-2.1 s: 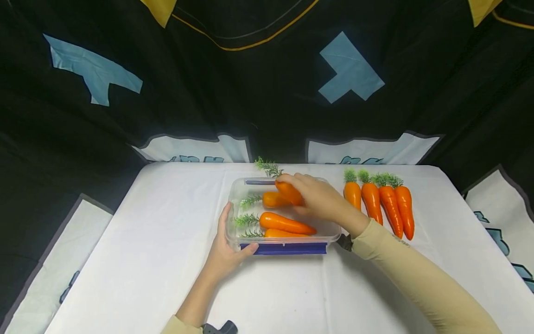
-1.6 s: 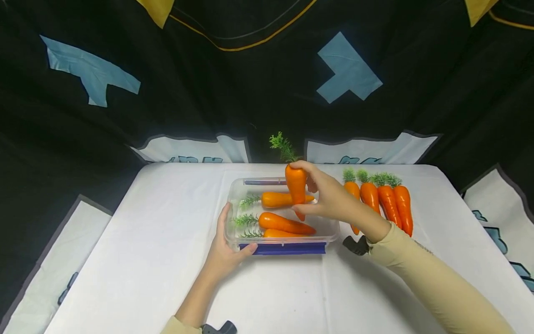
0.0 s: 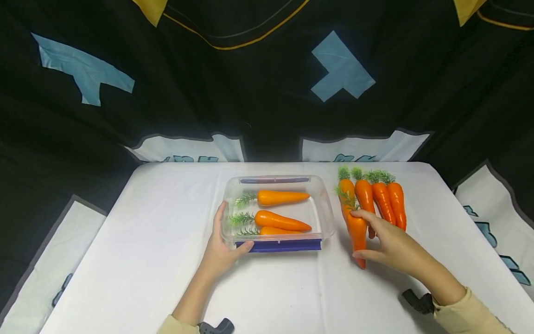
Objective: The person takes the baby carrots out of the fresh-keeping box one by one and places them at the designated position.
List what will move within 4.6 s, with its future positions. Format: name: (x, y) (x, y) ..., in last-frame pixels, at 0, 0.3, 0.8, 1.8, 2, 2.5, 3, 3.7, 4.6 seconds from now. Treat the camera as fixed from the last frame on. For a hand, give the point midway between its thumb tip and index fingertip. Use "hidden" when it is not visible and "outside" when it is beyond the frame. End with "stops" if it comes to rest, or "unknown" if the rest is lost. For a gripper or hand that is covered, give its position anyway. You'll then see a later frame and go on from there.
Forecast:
orange toy carrot with green top: (358, 234) (363, 234) (363, 237) (361, 237) (362, 237) (357, 220) stops
right hand: (345, 233) (350, 231) (351, 228) (350, 227) (350, 225) (334, 197) (283, 198) (262, 216) (271, 220)

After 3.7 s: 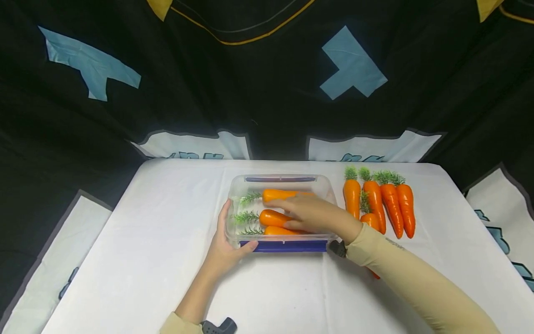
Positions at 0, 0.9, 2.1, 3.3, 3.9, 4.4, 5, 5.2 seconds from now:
orange toy carrot with green top: (279, 220) (288, 219) (289, 210) (312, 184) (369, 205) (399, 234) (398, 242) (397, 243)
right hand: (267, 215) (276, 219) (273, 211) (298, 182) (355, 202) (385, 226) (385, 233) (382, 234)

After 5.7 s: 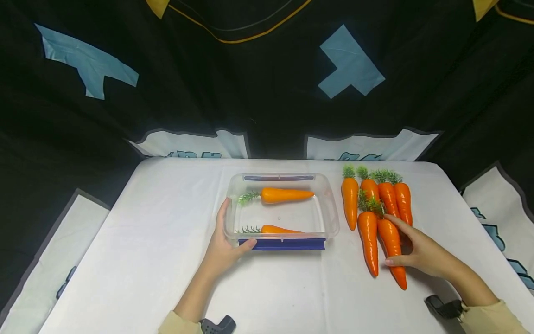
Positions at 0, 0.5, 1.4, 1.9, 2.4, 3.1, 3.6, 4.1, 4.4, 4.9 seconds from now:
orange toy carrot with green top: (392, 247) (392, 248) (394, 235) stops
right hand: (375, 235) (374, 236) (358, 201) (295, 200) (270, 216) (266, 222) (269, 222) (268, 225) (270, 223) (269, 221)

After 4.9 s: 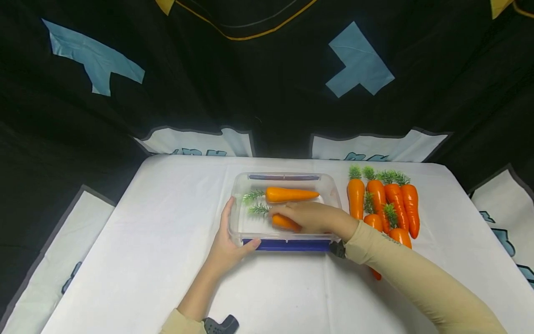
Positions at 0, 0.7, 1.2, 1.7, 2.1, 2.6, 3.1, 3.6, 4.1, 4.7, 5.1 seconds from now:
orange toy carrot with green top: (289, 223) (289, 210) (291, 205) (303, 187) (331, 182) (382, 207) (421, 230) (421, 246) (424, 254) (425, 258) (421, 240)
right hand: (273, 220) (274, 212) (273, 206) (286, 184) (316, 178) (362, 199) (400, 217) (405, 232) (402, 239) (401, 235) (384, 210)

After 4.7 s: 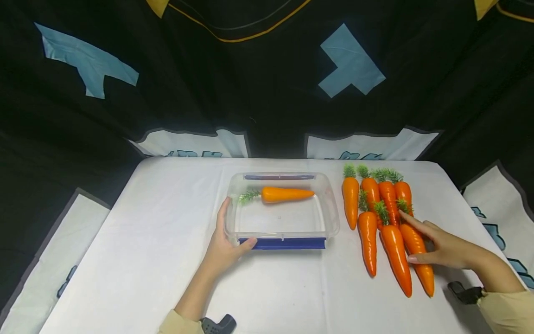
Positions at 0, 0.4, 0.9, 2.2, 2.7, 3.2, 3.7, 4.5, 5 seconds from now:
orange toy carrot with green top: (418, 253) (414, 236) stops
orange toy carrot with green top: (284, 194) (284, 194) (284, 194) (279, 194) (283, 204) (285, 212) (287, 215) (289, 216) (288, 197)
right hand: (395, 232) (377, 207) (314, 181) (270, 202) (272, 209) (274, 218) (276, 221) (277, 220) (269, 200)

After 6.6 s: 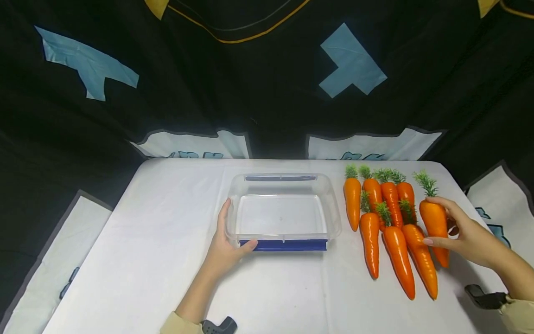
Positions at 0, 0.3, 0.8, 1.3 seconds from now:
orange toy carrot with green top: (436, 228) (435, 233) (434, 236) (434, 240)

